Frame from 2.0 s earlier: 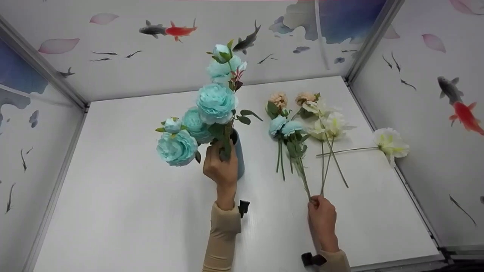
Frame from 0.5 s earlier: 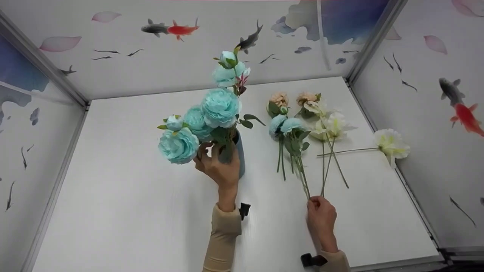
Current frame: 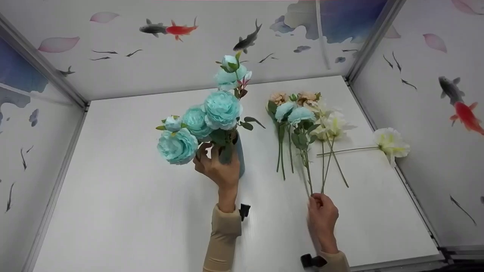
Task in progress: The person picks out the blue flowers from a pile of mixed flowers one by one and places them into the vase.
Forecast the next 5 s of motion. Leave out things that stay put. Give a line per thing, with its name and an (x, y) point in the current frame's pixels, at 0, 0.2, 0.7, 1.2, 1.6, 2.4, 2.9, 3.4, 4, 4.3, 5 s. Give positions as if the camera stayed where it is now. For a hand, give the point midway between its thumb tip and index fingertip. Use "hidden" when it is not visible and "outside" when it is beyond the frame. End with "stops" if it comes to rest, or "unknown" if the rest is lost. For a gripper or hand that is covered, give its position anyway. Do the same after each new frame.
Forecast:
light blue flower stem with two blooms and a bud: (225, 110) (228, 106) (231, 93) stops
light blue flower stem with two blooms and a bud: (301, 134) (303, 132) (306, 130) (309, 128) (306, 126) (301, 124) (292, 123) (285, 124) (279, 127) (276, 128) (284, 129)
left hand: (230, 144) (230, 145) (243, 152) (266, 155) (270, 156) (274, 157) (277, 158) (282, 159) (285, 162) (285, 165) (287, 170)
right hand: (315, 197) (315, 196) (316, 195) (316, 195) (313, 194) (307, 195) (301, 196) (295, 197) (290, 200) (287, 201) (288, 197)

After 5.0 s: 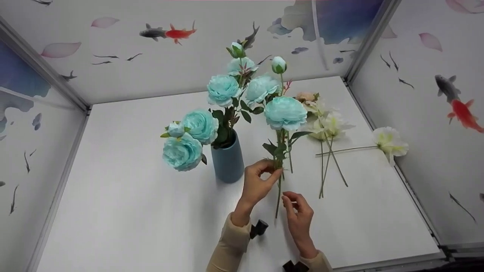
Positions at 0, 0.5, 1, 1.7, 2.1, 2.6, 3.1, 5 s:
light blue flower stem with two blooms and a bud: (281, 128) (276, 122) (257, 113) (224, 103) (210, 97) (174, 98) (155, 105) (214, 98)
left hand: (285, 169) (277, 165) (265, 158) (245, 148) (236, 145) (219, 136) (207, 130) (232, 132)
right hand: (287, 196) (281, 184) (270, 171) (258, 161) (250, 156) (245, 151) (244, 148) unknown

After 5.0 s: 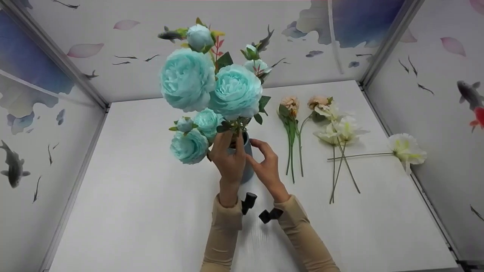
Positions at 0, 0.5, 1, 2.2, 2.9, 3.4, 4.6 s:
light blue flower stem with two blooms and a bud: (227, 98) (228, 101) (234, 96) (231, 107) (234, 115) (235, 117) (239, 120)
left hand: (243, 133) (243, 133) (242, 135) (244, 141) (241, 143) (238, 145) (234, 149)

